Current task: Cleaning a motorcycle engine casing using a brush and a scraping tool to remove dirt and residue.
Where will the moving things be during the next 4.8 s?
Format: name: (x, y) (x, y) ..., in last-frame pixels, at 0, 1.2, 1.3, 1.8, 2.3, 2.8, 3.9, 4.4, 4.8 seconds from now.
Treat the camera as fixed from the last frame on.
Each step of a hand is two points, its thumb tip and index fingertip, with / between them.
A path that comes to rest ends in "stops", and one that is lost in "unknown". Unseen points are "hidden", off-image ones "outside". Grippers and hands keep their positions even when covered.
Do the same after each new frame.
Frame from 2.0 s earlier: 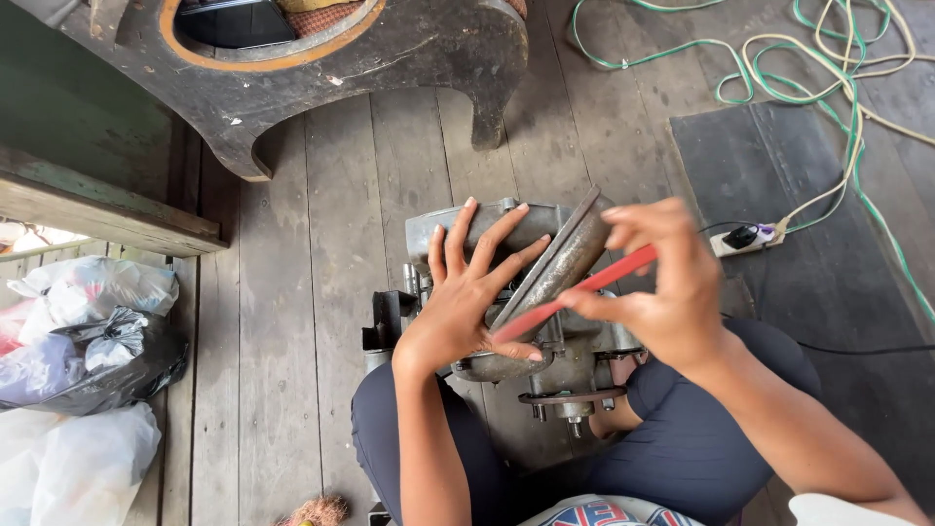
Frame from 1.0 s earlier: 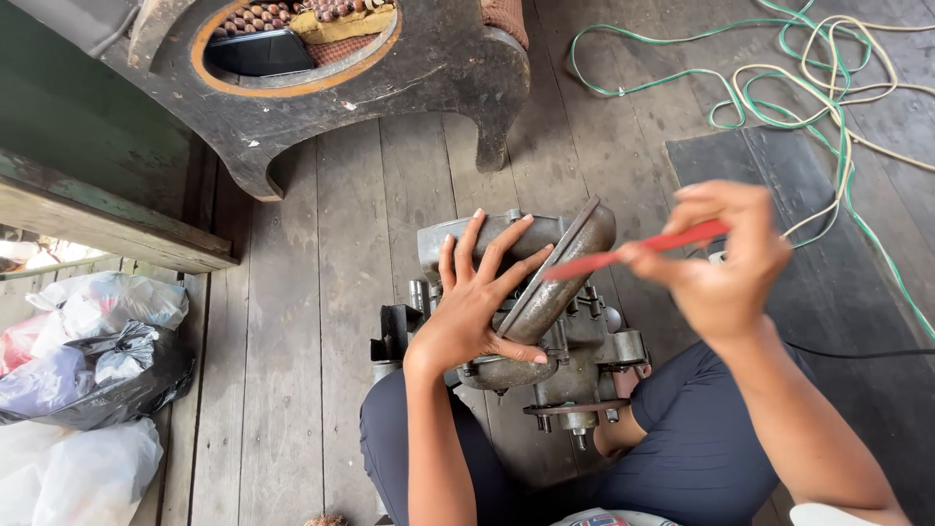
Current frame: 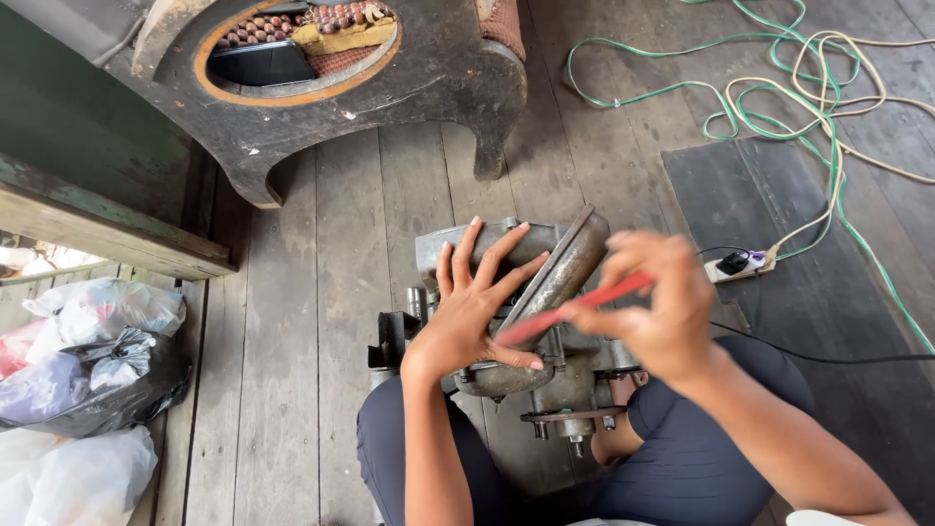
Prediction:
red-handled wire brush: (576, 307) (612, 272) (577, 304) (599, 281) (648, 245) (641, 246) (620, 258) (648, 237) (639, 246)
right hand: (571, 302)/(631, 236) (603, 267)/(661, 209) (577, 298)/(618, 234) (590, 279)/(636, 221) (624, 246)/(685, 192) (627, 245)/(679, 204) (605, 253)/(644, 230) (629, 234)/(672, 207) (619, 245)/(661, 217)

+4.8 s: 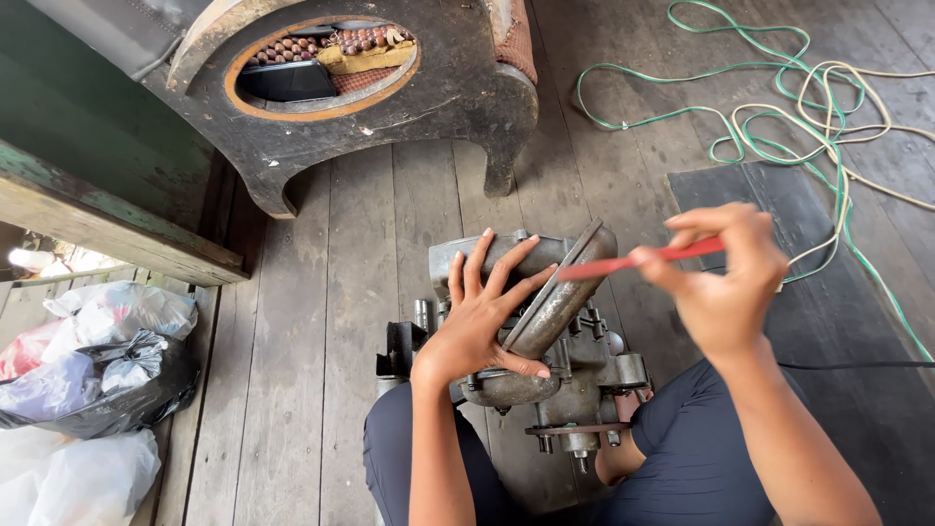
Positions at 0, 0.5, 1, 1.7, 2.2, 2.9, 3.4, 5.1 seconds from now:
red-handled wire brush: (643, 259) (654, 253) (639, 263) (615, 282) (642, 256) (577, 316) (586, 318) (707, 304)
right hand: (623, 258)/(664, 231) (637, 250)/(681, 224) (621, 259)/(660, 239) (604, 280)/(635, 248) (623, 252)/(661, 229) (571, 300)/(598, 282) (580, 307)/(601, 285) (731, 232)/(708, 238)

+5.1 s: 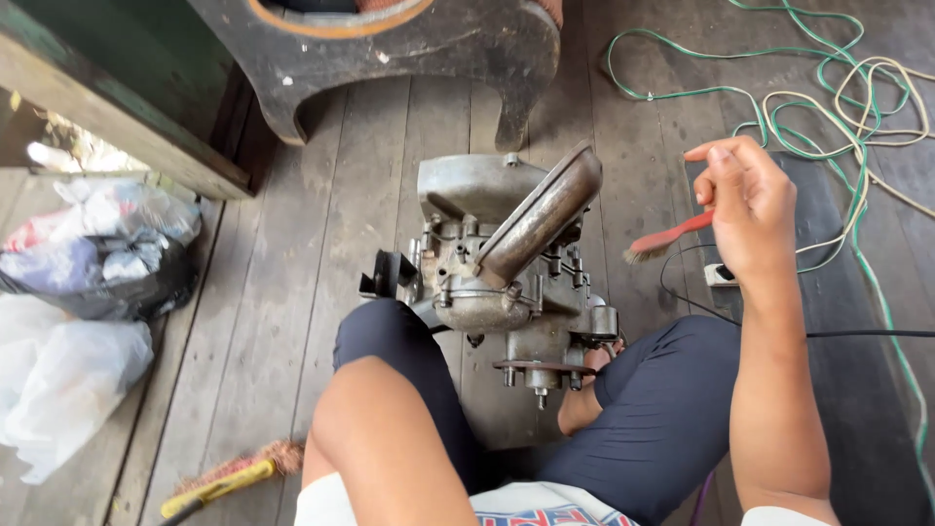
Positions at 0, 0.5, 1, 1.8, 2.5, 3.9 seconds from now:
red-handled wire brush: (675, 232) (632, 266) (681, 116) (551, 218) (553, 224) (506, 252)
right hand: (710, 157)/(688, 165) (654, 192)/(635, 202) (686, 143)/(694, 115) (576, 221)/(586, 201) (568, 229)/(584, 213) (531, 252)/(540, 236)

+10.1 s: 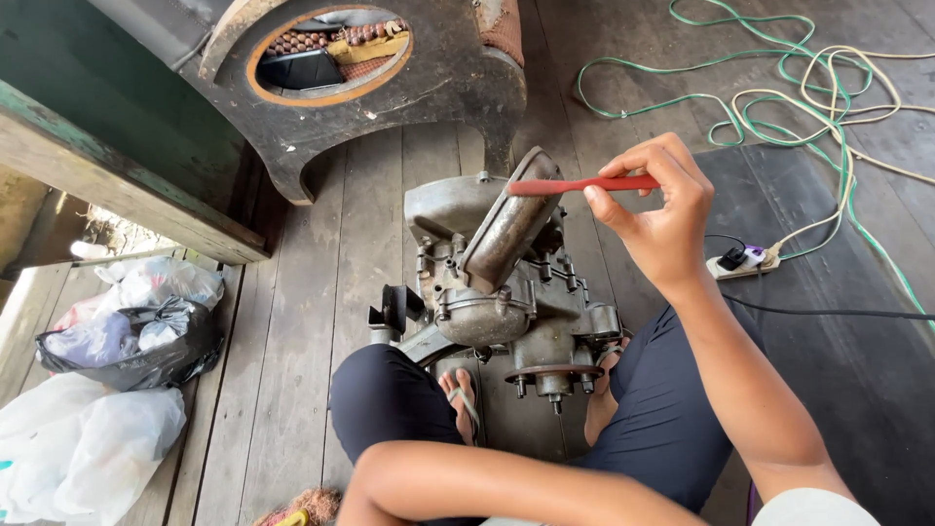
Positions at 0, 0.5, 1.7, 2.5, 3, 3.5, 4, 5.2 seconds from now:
red-handled wire brush: (584, 184) (577, 190) (539, 229) (588, 194) (559, 222) (518, 261) (545, 230) (555, 220)
right hand: (582, 186)/(602, 181) (580, 204)/(594, 190) (550, 225)/(568, 210) (573, 206)/(611, 187) (557, 230)/(588, 215) (526, 261)/(552, 240) (543, 241)/(572, 223) (547, 228)/(581, 217)

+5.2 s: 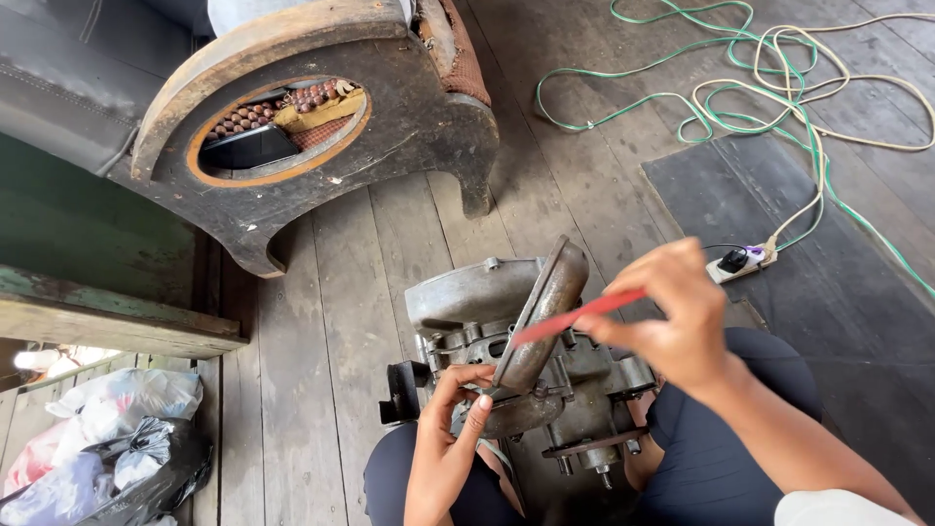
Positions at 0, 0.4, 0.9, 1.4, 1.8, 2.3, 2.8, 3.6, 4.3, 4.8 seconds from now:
red-handled wire brush: (583, 311) (583, 306) (613, 286) (556, 345) (552, 349) (555, 340) (600, 286) (604, 282) (594, 295) (601, 288)
right hand: (575, 321)/(611, 305) (575, 318)/(613, 301) (599, 298)/(645, 284) (560, 346)/(594, 322) (557, 347)/(590, 324) (559, 346)/(589, 320) (580, 303)/(623, 284) (584, 298)/(630, 282) (582, 310)/(621, 289) (587, 303)/(629, 285)

